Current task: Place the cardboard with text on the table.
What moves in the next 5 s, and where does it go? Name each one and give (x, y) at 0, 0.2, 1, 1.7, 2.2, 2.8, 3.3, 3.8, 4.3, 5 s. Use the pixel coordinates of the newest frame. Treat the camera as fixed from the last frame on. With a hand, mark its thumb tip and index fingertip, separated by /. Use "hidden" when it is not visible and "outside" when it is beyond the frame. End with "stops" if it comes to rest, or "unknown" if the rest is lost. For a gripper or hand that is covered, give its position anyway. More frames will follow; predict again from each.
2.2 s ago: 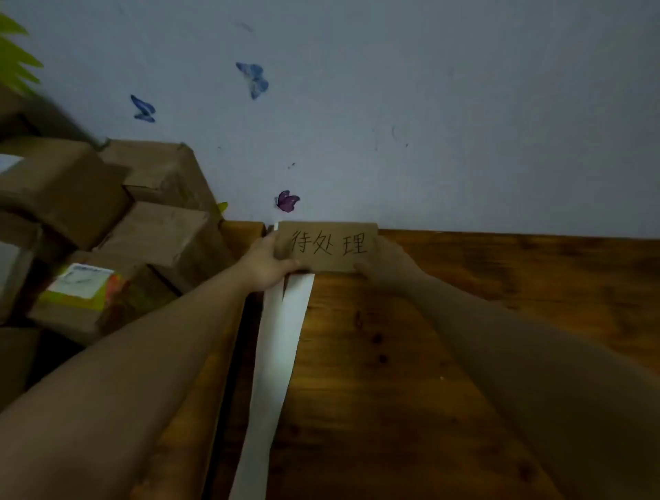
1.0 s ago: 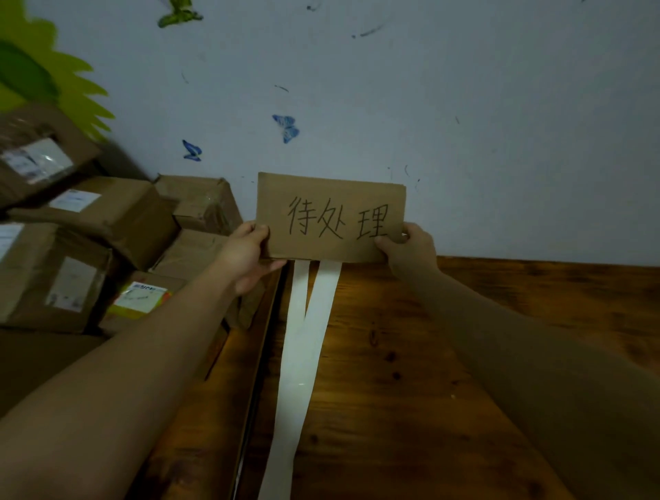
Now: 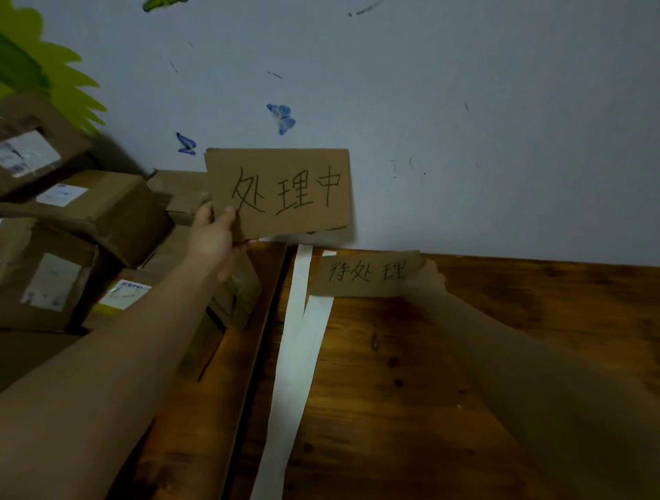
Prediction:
cardboard sign reading 处理中: (279, 192) (290, 191) (355, 208) (508, 263) (488, 298) (480, 281) stops
cardboard sign reading 已完成: hidden hidden hidden (370, 184) (397, 216) (415, 230) (572, 237) outside outside (623, 292)
cardboard sign reading 异常: hidden hidden hidden hidden hidden hidden (547, 223) (643, 222) (643, 237) outside
left hand: (229, 209)/(228, 197) (238, 206)/(239, 195) (289, 217)/(297, 211) (341, 210)/(334, 196) (374, 238)/(369, 225) (391, 250)/(390, 238) (484, 244)/(504, 238) (591, 245)/(577, 234) (605, 257)/(597, 248) outside
right hand: (402, 281)/(421, 267) (375, 312)/(376, 292) (413, 224)/(419, 222) (589, 272)/(580, 275) (541, 321)/(540, 293) (510, 274)/(504, 275) outside outside outside outside

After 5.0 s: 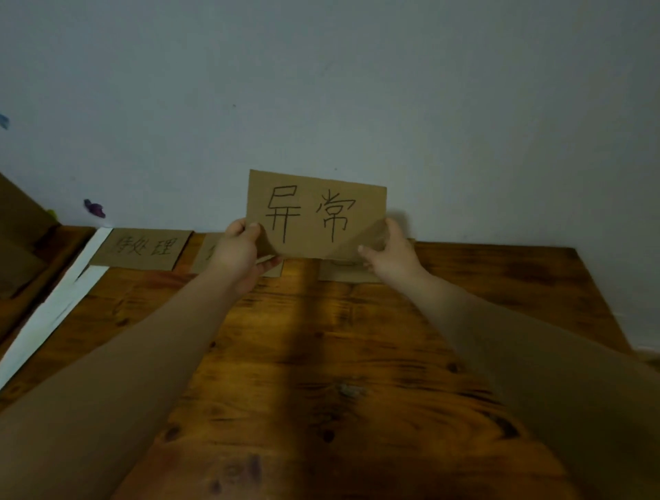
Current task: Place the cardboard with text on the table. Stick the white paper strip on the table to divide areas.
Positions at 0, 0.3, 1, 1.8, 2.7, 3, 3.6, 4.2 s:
cardboard sign reading 异常: (317, 216) (384, 218) (521, 291) (521, 265) hidden hidden hidden hidden
left hand: (255, 227)/(264, 221) (325, 236)/(308, 198) (517, 317)/(490, 282) (489, 272)/(459, 245) outside outside outside outside
right hand: (357, 243)/(374, 214) (441, 244)/(459, 208) (585, 320)/(586, 294) (531, 273)/(540, 251) outside outside outside outside

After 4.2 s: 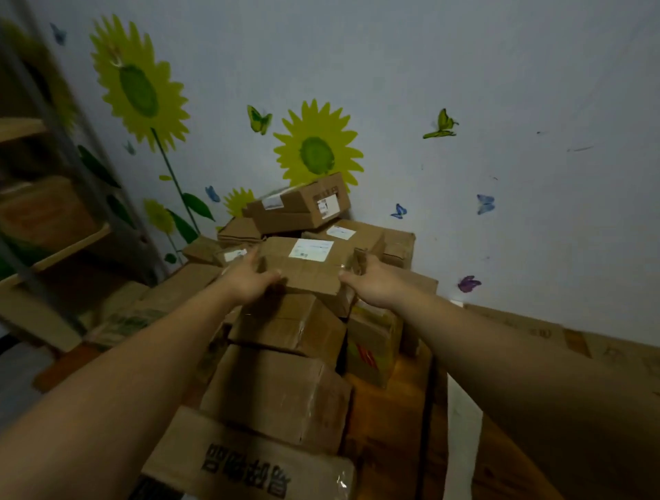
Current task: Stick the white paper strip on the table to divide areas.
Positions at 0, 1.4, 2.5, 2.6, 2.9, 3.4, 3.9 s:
white paper strip: (463, 438) (463, 438) (489, 485) outside outside outside outside
cardboard box with shipping label, marked 异常: (306, 268) (318, 277) stops
left hand: (283, 268)/(257, 243) (433, 466)/(450, 436) (463, 434)/(459, 440) (483, 421)/(477, 437) (563, 422)/(554, 404) outside (637, 481)/(619, 452)
right hand: (337, 270)/(363, 255) (458, 475)/(479, 454) (487, 453)/(488, 462) (497, 457)/(497, 465) outside outside outside

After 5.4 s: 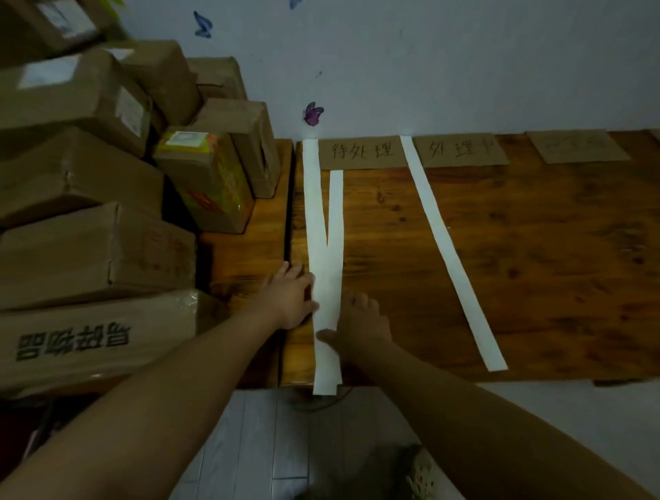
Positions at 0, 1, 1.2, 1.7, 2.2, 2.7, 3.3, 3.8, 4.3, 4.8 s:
white paper strip: (331, 278) (352, 279) (353, 280) (354, 280) (347, 276) (405, 256) (618, 245) (635, 185) (600, 238) (588, 254)
left hand: (321, 299)/(314, 267) (330, 325)/(340, 293) (334, 324)/(341, 293) (333, 325)/(341, 291) (346, 285)/(340, 281) (408, 250)/(411, 242) (657, 150)/(638, 138) outside/(656, 64) (613, 191)/(589, 159) (597, 247)/(578, 221)
right hand: (317, 329)/(345, 292) (356, 326)/(362, 319) (355, 326)/(369, 312) (355, 328)/(373, 314) (373, 319)/(370, 315) (429, 318)/(439, 309) outside outside outside/(639, 240) (642, 293)/(617, 280)

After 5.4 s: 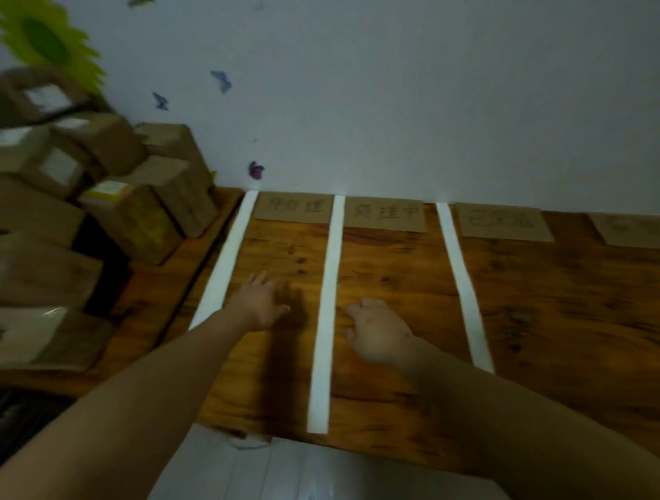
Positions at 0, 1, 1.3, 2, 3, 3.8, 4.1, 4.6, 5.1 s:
white paper strip: (213, 294) (201, 310) (196, 309) (169, 331) outside outside outside outside (659, 372)
left hand: (291, 307)/(284, 277) (160, 384)/(175, 346) (154, 388)/(168, 350) (199, 347)/(209, 345) outside outside/(652, 211) outside/(633, 308) (646, 325)/(613, 290) (490, 292)/(451, 250)
right hand: (341, 326)/(343, 308) (188, 425)/(205, 367) (204, 429)/(209, 382) (171, 388)/(192, 374) outside outside outside outside (575, 299)/(559, 267)

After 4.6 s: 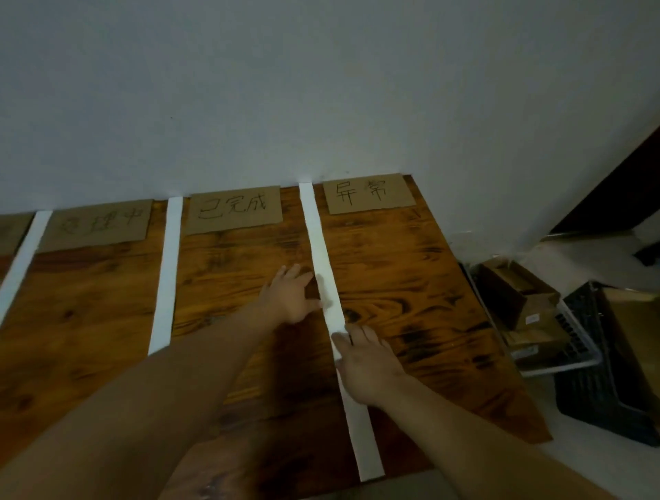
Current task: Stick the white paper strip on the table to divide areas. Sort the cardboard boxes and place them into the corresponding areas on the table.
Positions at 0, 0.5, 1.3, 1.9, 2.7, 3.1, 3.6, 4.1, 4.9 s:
cardboard box with shipping label, marked 异常: outside outside outside outside outside outside outside outside (364, 211)
left hand: (323, 299)/(309, 266) outside unknown
right hand: (335, 356)/(331, 328) (108, 330)/(138, 283) unknown

